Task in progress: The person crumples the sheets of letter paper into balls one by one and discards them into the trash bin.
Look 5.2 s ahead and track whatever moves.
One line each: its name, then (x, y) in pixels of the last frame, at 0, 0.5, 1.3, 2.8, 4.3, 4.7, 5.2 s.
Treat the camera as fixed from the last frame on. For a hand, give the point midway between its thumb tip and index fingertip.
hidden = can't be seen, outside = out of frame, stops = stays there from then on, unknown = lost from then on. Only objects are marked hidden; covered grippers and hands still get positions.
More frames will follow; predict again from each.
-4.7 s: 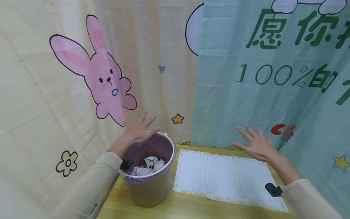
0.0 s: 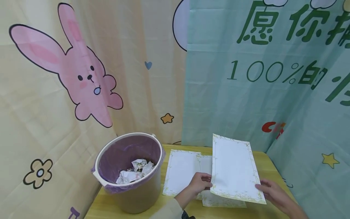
white letter paper with floral border: (235, 167) (218, 166) (203, 167) (204, 166) (203, 163) (205, 162) (205, 161)
left hand: (212, 184) (194, 182) (197, 178) (201, 180) (202, 175) (205, 181) (194, 168)
right hand: (252, 182) (238, 174) (214, 176) (207, 178) (208, 181) (207, 180) (213, 178)

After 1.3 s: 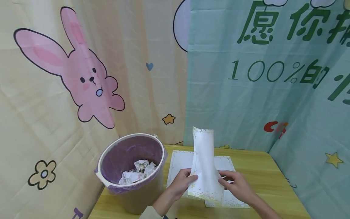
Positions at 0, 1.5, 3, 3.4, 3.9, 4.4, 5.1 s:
white letter paper with floral border: (205, 167) (206, 166) (205, 163) (207, 162) (207, 161) (207, 172) (206, 177)
left hand: (199, 178) (203, 180) (204, 175) (207, 181) (196, 169) (203, 178) (202, 183)
right hand: (216, 176) (209, 178) (210, 181) (209, 180) (216, 178) (209, 185) (210, 179)

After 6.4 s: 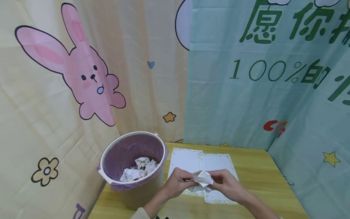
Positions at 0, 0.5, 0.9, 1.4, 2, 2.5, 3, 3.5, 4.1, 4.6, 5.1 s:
white letter paper with floral border: (203, 179) (204, 178) (207, 172) (206, 171) (203, 170) (204, 167) (203, 163) (197, 163) (196, 166) (198, 170) (198, 174)
left hand: (198, 184) (195, 174) (195, 175) (195, 168) (192, 169) (197, 168) (200, 166) (196, 161) (191, 163) (193, 171) (193, 174)
right hand: (201, 181) (204, 176) (212, 169) (212, 170) (208, 169) (209, 165) (208, 161) (203, 164) (200, 168) (198, 170) (197, 176)

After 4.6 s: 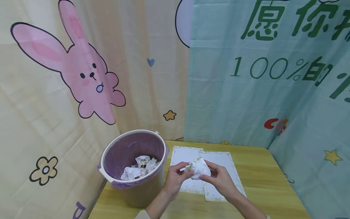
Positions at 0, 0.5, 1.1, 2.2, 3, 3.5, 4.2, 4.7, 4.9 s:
right hand: (199, 169) (198, 175) (199, 175) (205, 172) (198, 183) (197, 183) (202, 174) (198, 179) (199, 172)

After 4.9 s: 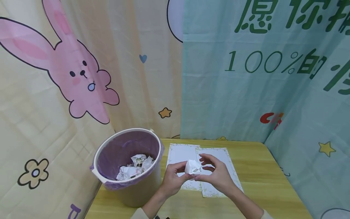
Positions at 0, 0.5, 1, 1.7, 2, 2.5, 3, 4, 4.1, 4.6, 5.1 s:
white letter paper with floral border: (192, 168) (191, 170) (191, 172) (195, 177) (194, 175) (192, 167) (192, 168) (193, 171) (193, 171) (193, 174) (188, 169)
left hand: (194, 171) (192, 173) (192, 177) (194, 179) (195, 177) (192, 168) (190, 168) (188, 173) (188, 173) (189, 172) (187, 169)

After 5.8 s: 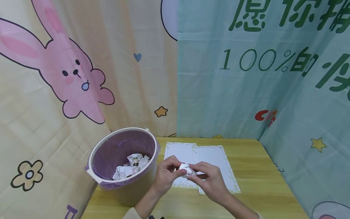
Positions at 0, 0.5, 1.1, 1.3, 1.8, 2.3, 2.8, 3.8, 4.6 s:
white letter paper with floral border: (186, 170) (190, 170) (187, 165) (188, 167) (191, 169) (195, 164) (193, 169) (194, 159) (174, 139)
left hand: (183, 170) (188, 172) (187, 166) (188, 165) (191, 167) (192, 168) (193, 173) (194, 160) (147, 141)
right hand: (186, 173) (190, 169) (188, 169) (188, 171) (193, 174) (198, 170) (196, 171) (196, 161) (174, 139)

